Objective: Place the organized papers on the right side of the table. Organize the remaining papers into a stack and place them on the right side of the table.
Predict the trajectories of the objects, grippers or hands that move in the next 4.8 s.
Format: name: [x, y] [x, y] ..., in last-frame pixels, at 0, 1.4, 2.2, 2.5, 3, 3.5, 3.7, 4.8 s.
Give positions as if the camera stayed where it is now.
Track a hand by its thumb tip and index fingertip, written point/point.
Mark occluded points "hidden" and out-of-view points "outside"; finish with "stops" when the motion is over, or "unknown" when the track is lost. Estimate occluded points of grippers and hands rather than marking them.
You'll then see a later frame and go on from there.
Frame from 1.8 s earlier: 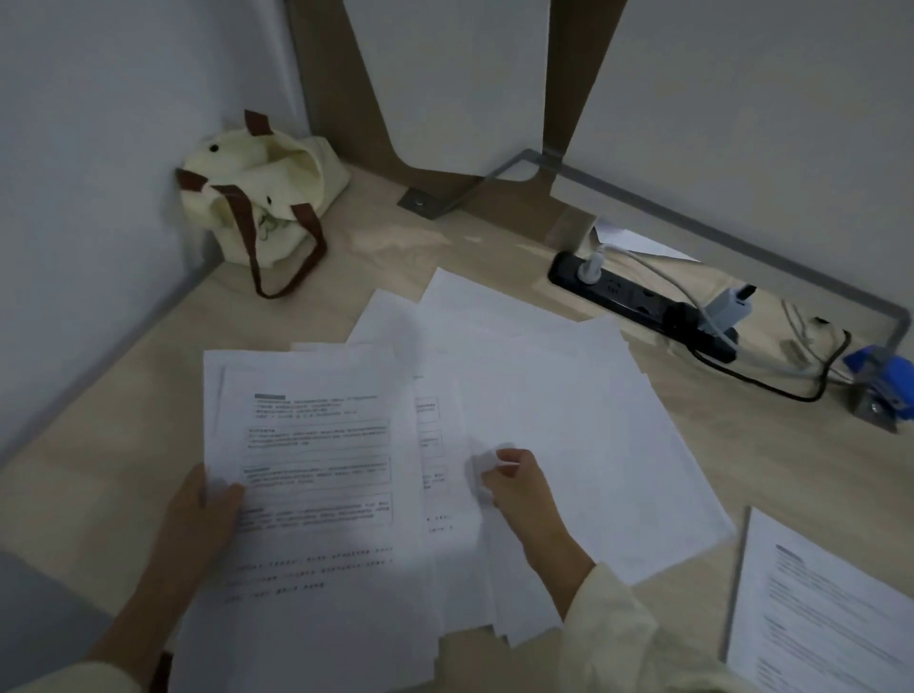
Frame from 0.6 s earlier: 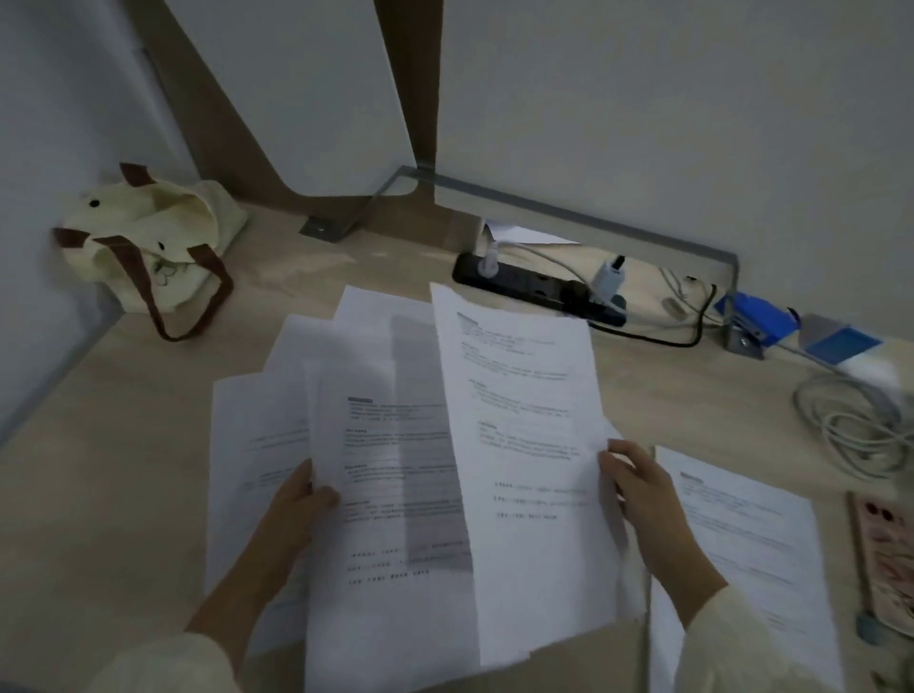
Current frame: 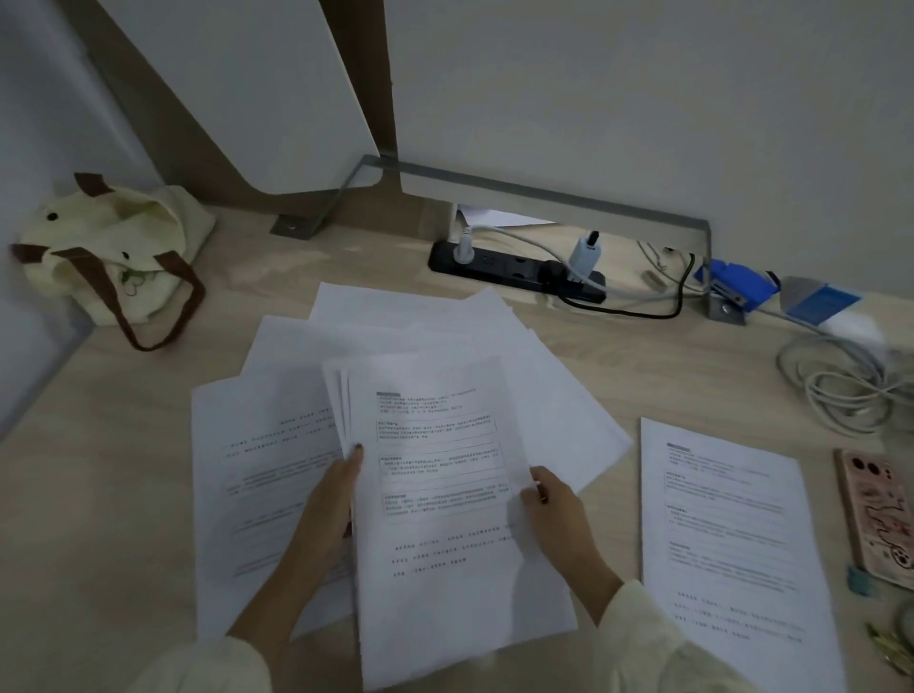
stack of printed papers: [450, 507] [506, 388] [867, 578] [862, 582] [712, 517] stops
bundle of densely printed papers: [264, 493] [264, 493] [264, 493] [264, 493] [264, 493] [313, 492] [322, 493] [393, 422]
left hand: [371, 449]/[379, 441] [404, 438]/[400, 396] [653, 530]/[658, 536] [652, 545]/[659, 531] [573, 520]/[575, 494] [285, 543]/[196, 534] [279, 544]/[195, 540] [358, 407]/[325, 360]
right hand: [531, 491]/[513, 491] [560, 443]/[545, 416] [841, 598]/[822, 595] [836, 602]/[817, 590] [754, 556]/[754, 530] [474, 450]/[478, 446] [449, 448]/[460, 452] [518, 479]/[516, 477]

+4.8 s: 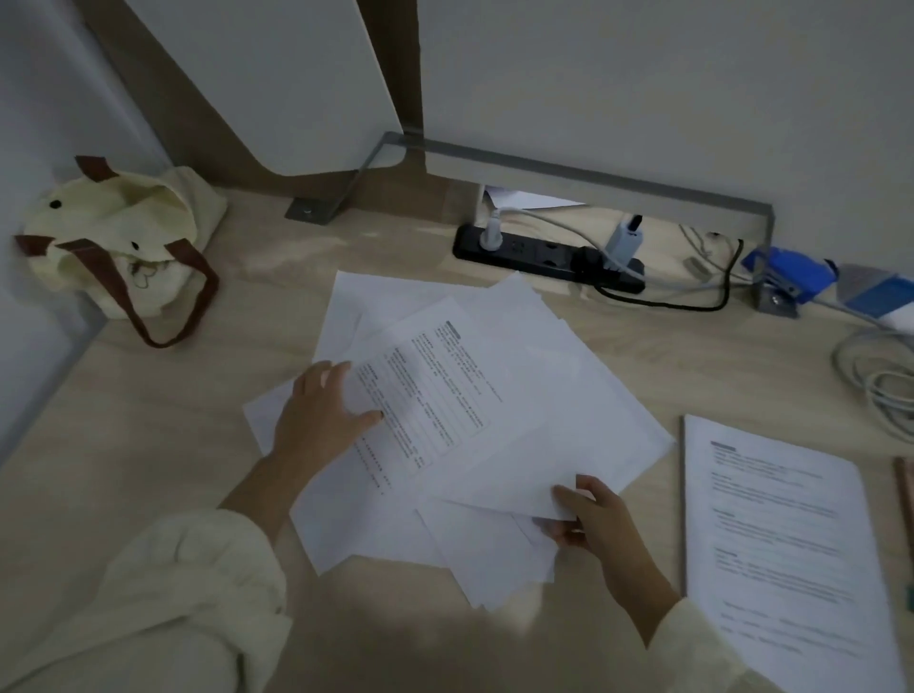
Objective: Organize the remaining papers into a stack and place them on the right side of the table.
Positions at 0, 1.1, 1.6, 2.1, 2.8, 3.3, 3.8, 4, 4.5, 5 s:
bundle of densely printed papers: [414, 414] [374, 301] [371, 432] [414, 458] [328, 490] [323, 492] [402, 490] [386, 489] [367, 489] [367, 484]
left hand: [382, 409]/[346, 358] [309, 388]/[318, 366] [332, 467]/[342, 419] [354, 505]/[325, 449] [257, 541]/[245, 504] [288, 519]/[277, 485] [324, 503]/[310, 476] [310, 518]/[302, 489] [290, 519]/[284, 485] [287, 519]/[290, 484]
right hand: [553, 489]/[550, 485] [673, 253]/[653, 285] [625, 430]/[619, 412] [532, 519]/[515, 486] [553, 467]/[528, 450] [560, 499]/[540, 471] [503, 528]/[477, 518] [521, 491]/[507, 483] [543, 422]/[550, 425] [587, 364]/[578, 360]

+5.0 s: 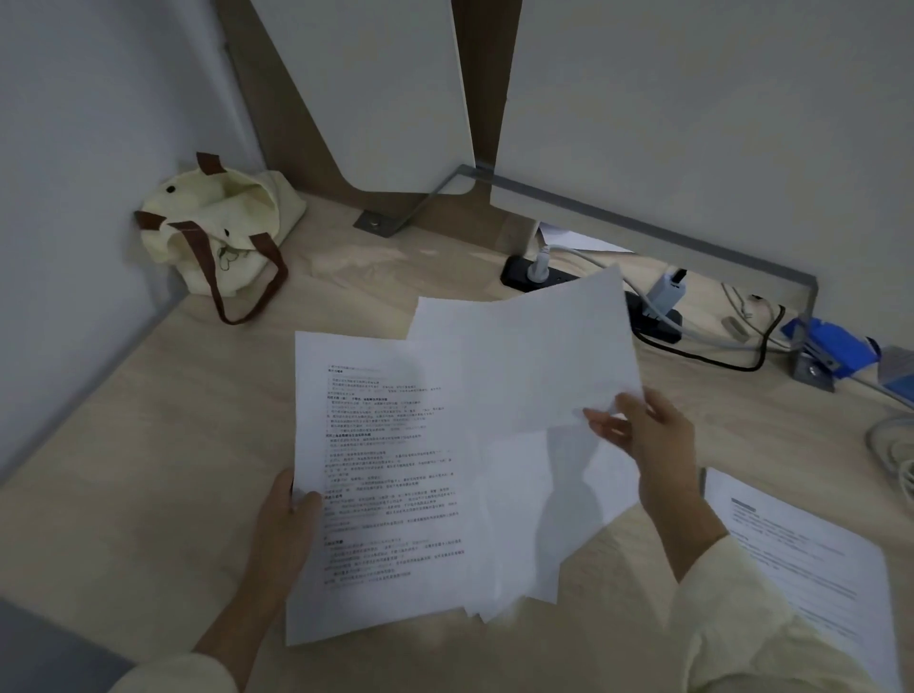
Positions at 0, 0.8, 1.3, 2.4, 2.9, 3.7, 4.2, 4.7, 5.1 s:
bundle of densely printed papers: [386, 483] [444, 491] [435, 494] [436, 503] [463, 507] [476, 525] [467, 529] [505, 468] [570, 365]
left hand: [319, 496]/[326, 465] [353, 467]/[369, 482] [359, 509]/[367, 474] [366, 502]/[348, 445] [391, 506]/[400, 499] [389, 495]/[393, 520] [402, 489]/[372, 454] [430, 457]/[446, 420] [442, 412]/[467, 369]
right hand: [618, 398]/[610, 393] [563, 540]/[544, 553] [632, 512]/[631, 496] [661, 457]/[654, 448] [577, 517]/[602, 494] [620, 536]/[611, 543] [552, 512]/[538, 487] [571, 485]/[569, 446] [647, 435]/[647, 380]

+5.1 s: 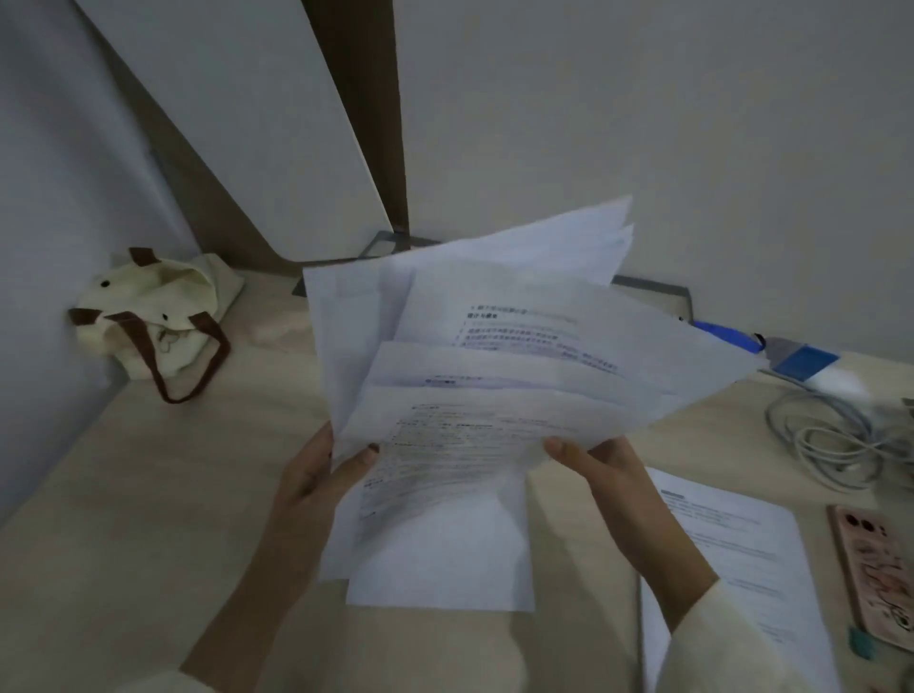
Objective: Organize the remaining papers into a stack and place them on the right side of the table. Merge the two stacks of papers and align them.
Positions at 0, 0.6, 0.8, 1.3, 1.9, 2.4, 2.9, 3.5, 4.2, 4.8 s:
stack of printed papers: [743, 572] [743, 572] [743, 572] [743, 572] [708, 632] [647, 545] [647, 545] [647, 545] hidden hidden
bundle of densely printed papers: [471, 393] [457, 452] [456, 450] [663, 581] [730, 631] [647, 545] [647, 545] [647, 545] hidden hidden
pair of printed sheets: [443, 550] [443, 550] [443, 550] [443, 550] [443, 550] [443, 550] [447, 472] [497, 394] [634, 578] [764, 560]
left hand: [372, 451]/[387, 410] [388, 471]/[379, 433] [389, 478]/[387, 444] [580, 531]/[583, 518] [664, 601]/[637, 552] [514, 512]/[487, 471] [385, 512]/[334, 510] [471, 497]/[470, 468] [503, 550]/[520, 543] [578, 540]/[582, 529]
right hand: [548, 442]/[549, 396] [533, 460]/[535, 419] [526, 473]/[515, 452] [733, 574]/[720, 582] [776, 640]/[776, 627] [664, 525]/[665, 493] [509, 509]/[513, 491] [444, 454]/[438, 455] [681, 577]/[659, 571] [792, 582]/[766, 558]

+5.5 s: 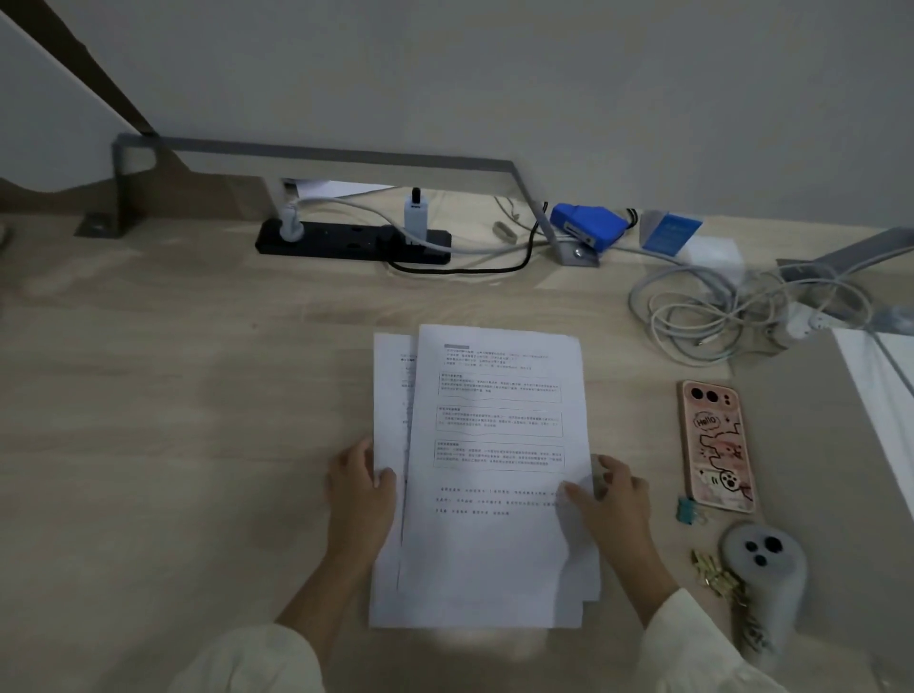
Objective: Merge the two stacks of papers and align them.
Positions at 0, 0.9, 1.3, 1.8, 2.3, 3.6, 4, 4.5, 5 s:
stack of printed papers: [488, 472] [450, 500] [407, 399] [392, 406] [377, 409] [396, 458] [386, 406] [403, 488] [417, 490]
pair of printed sheets: [493, 472] [449, 502] hidden hidden hidden hidden hidden hidden hidden
left hand: [386, 477]/[383, 452] [383, 492]/[382, 476] [291, 436]/[287, 385] [290, 450]/[268, 398] [236, 433]/[211, 387] [421, 385]/[409, 383] [228, 362]/[230, 378] [258, 488]/[261, 469] [267, 504]/[262, 483]
right hand: [565, 489]/[598, 461] [519, 508]/[508, 474] [483, 425]/[477, 394] [478, 420]/[462, 392] [471, 423]/[470, 383] [470, 444]/[458, 426] [576, 441]/[548, 410] [513, 508]/[508, 452] [529, 502]/[524, 470]

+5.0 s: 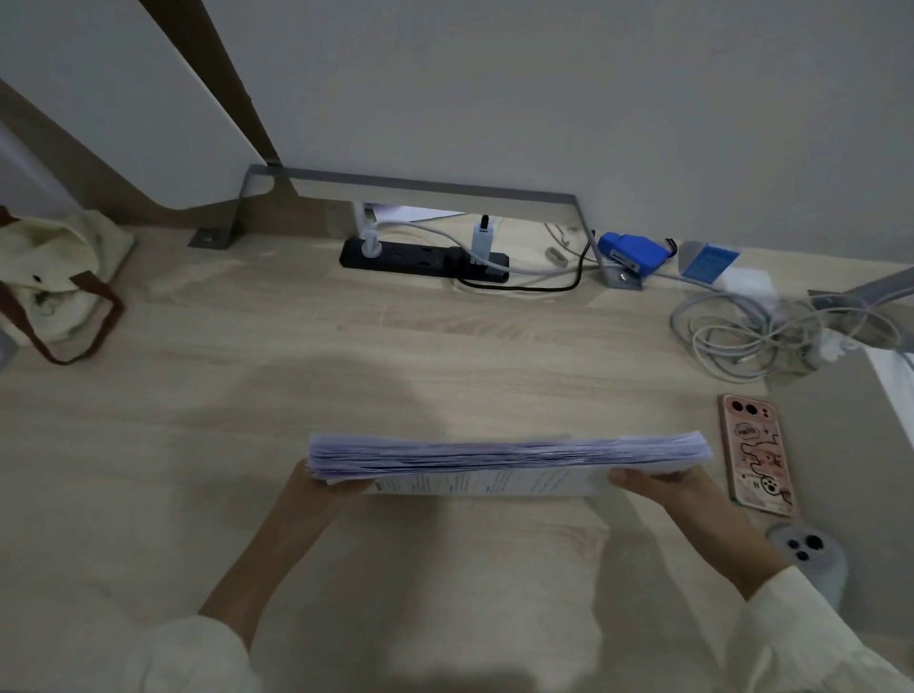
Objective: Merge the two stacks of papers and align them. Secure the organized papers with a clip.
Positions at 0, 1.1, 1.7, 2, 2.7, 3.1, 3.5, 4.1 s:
stack of printed papers: [503, 464] [482, 389] [519, 419] [525, 424] [523, 515] [521, 515] [519, 515] [444, 484]
teal binder clip: [730, 510] [730, 510] [730, 510] [730, 510] [730, 510] [730, 510] [724, 505] [570, 416]
left hand: [376, 469]/[378, 448] [392, 369]/[384, 344] [434, 443]/[438, 413] [438, 451]/[441, 418] [479, 465]/[473, 455] [478, 468]/[474, 454] [475, 469]/[472, 456] [394, 449]/[404, 442]
right hand: [604, 474]/[600, 448] [582, 490]/[567, 450] [599, 433]/[585, 420] [602, 440]/[586, 429] [700, 553]/[707, 520] [681, 560]/[700, 529] [698, 522]/[732, 493] [554, 447]/[564, 415]

